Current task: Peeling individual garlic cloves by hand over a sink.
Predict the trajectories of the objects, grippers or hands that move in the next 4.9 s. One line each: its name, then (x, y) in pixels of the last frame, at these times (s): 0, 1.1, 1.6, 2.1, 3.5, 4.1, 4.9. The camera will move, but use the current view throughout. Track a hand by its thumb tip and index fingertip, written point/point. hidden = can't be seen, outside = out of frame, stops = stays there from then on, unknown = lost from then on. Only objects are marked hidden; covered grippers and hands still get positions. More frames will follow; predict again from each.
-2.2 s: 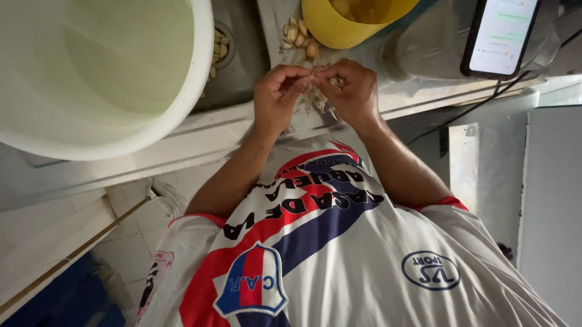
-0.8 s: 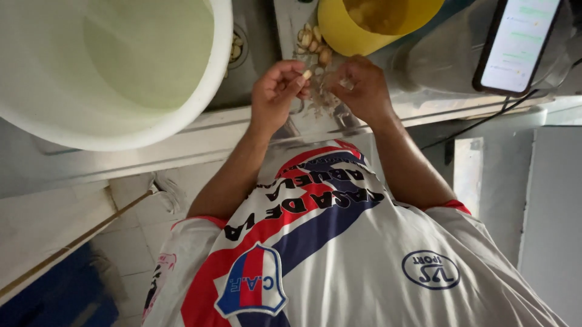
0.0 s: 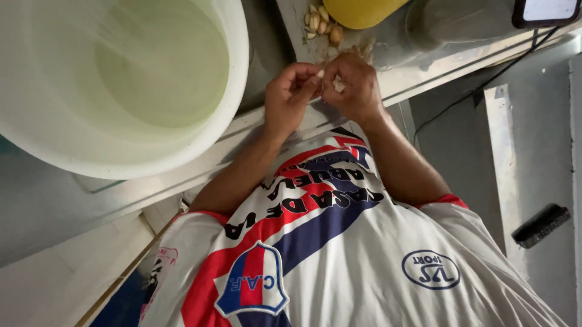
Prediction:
small pale garlic clove: (320, 74) (354, 57) (359, 65) (352, 67) (330, 68) (318, 60) (324, 63)
left hand: (319, 78)/(320, 72) (352, 66)/(351, 54) (361, 68)/(358, 60) (346, 67)/(350, 59) (332, 71)/(330, 62) (315, 64)/(303, 56) (322, 63)/(311, 53)
right hand: (329, 78)/(330, 84) (355, 66)/(354, 49) (363, 61)/(363, 64) (361, 66)/(360, 64) (333, 67)/(333, 66) (341, 75)/(350, 70) (332, 62)/(330, 65)

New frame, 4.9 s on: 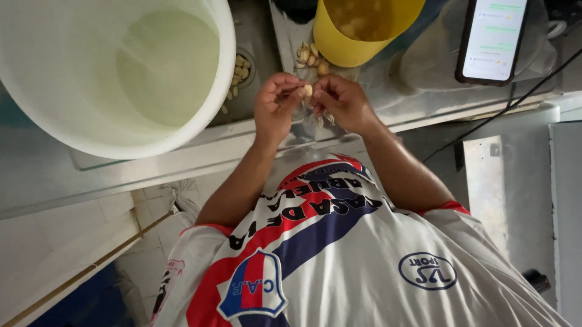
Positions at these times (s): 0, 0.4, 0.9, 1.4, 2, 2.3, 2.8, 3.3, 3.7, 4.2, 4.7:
left hand: (304, 89)/(296, 79) (301, 86)/(302, 79) (316, 88)/(315, 80) (306, 93)/(308, 86) (320, 101)/(314, 89) (309, 95)/(307, 83) (302, 91)/(302, 82) (310, 90)/(307, 85) (308, 92)/(305, 83) (299, 72)/(306, 68) (316, 73)/(322, 74)
right hand: (315, 91)/(313, 93) (324, 97)/(320, 90) (330, 85)/(329, 87) (339, 80)/(338, 86) (324, 99)/(324, 96) (331, 92)/(331, 90) (337, 93)/(330, 77) (314, 94)/(317, 88) (324, 87)/(325, 88) (329, 95)/(334, 94) (340, 106)/(341, 94)

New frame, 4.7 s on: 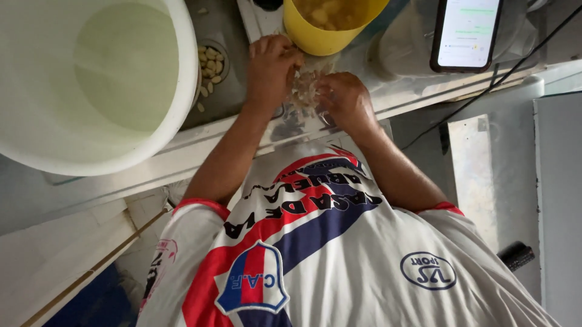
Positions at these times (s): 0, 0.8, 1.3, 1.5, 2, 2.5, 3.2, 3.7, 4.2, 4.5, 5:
plump garlic clove: (299, 70) (302, 84) (303, 82) (294, 76) (301, 83) (294, 81) (313, 78) (298, 81) (298, 85) (292, 78) (282, 61)
left hand: (291, 63)/(297, 65) (306, 90)/(302, 76) (300, 83)/(300, 73) (287, 78)/(287, 70) (303, 88)/(302, 75) (292, 86)/(293, 73) (311, 88)/(312, 77) (294, 88)/(293, 77) (292, 87)/(295, 77) (287, 81)/(289, 73) (279, 75)/(276, 74)
right hand: (318, 98)/(319, 85) (308, 86)/(311, 75) (315, 86)/(317, 88) (321, 99)/(321, 98) (304, 84)/(308, 80) (312, 74)/(318, 75) (322, 80)/(326, 83) (326, 74)/(323, 82) (306, 84)/(308, 82) (303, 85)/(307, 84) (302, 104)/(304, 100)

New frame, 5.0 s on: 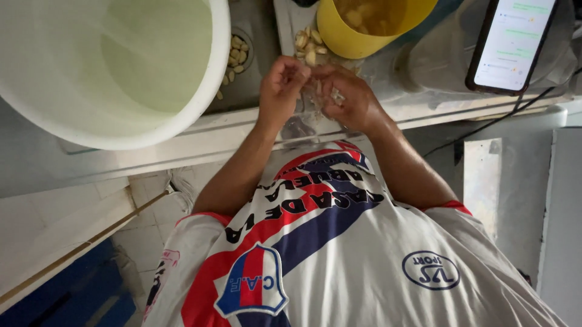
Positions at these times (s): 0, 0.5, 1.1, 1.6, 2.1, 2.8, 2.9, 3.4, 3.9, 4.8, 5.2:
plump garlic clove: (311, 58) (313, 69) (318, 78) (301, 89) (255, 85) stops
left hand: (305, 72)/(302, 71) (311, 76)/(310, 65) (315, 83)/(317, 72) (297, 94)/(295, 82) (307, 48)/(318, 34) (334, 85)/(334, 78) (333, 86)/(334, 78) (332, 83)/(336, 81) (327, 82)/(328, 75) (335, 92)/(338, 81) (335, 92)/(336, 87)
right hand: (324, 104)/(328, 100) (343, 82)/(340, 82) (322, 81)/(326, 76) (323, 84)/(328, 84) (342, 98)/(343, 95) (335, 86)/(341, 73) (335, 88)/(340, 75) (337, 88)/(341, 80) (339, 87)/(343, 83) (341, 88)/(347, 84) (338, 92)/(346, 90)

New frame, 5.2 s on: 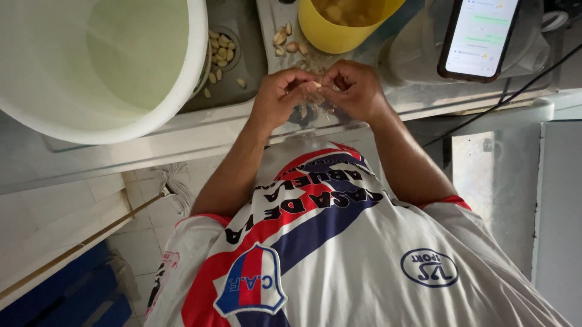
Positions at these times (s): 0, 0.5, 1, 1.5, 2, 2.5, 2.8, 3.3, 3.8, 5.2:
long pale garlic clove: (316, 84) (311, 80) (305, 67) (306, 72) (303, 65) (302, 69) (309, 76) (315, 77) (319, 65) hidden
left hand: (314, 86)/(316, 82) (311, 80)/(311, 79) (303, 71)/(304, 75) (305, 75)/(307, 78) (303, 72)/(302, 71) (296, 72)/(298, 64) (304, 78)/(308, 72) (312, 80)/(313, 69) (308, 70)/(310, 56) (267, 71)/(266, 57)
right hand: (318, 87)/(326, 85) (317, 84)/(320, 82) (324, 81)/(326, 81) (313, 76)/(319, 78) (310, 82)/(315, 85) (325, 72)/(315, 71) (310, 77)/(317, 77) (321, 78)/(324, 81) (333, 70)/(326, 70) (319, 78)/(323, 76)

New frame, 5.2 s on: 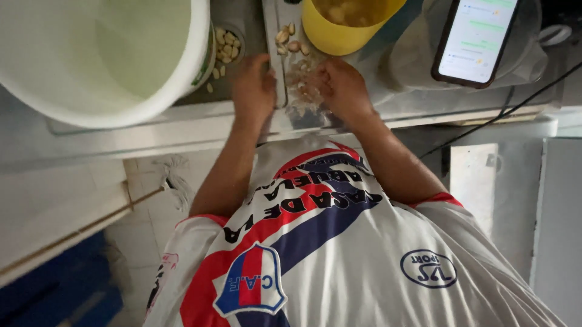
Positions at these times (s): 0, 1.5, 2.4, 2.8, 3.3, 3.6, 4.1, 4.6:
left hand: (268, 71)/(269, 57) (312, 82)/(311, 80) (306, 78)/(308, 71) (305, 82)/(313, 75) (305, 90)/(308, 80) (305, 88)/(309, 80) (308, 85)/(309, 81) (305, 76)/(308, 74)
right hand: (319, 81)/(323, 79) (317, 76)/(320, 80) (308, 79)/(314, 75) (307, 83)/(318, 85) (307, 84)/(308, 82) (307, 83)/(311, 83) (316, 77)/(315, 76) (315, 72)/(317, 74)

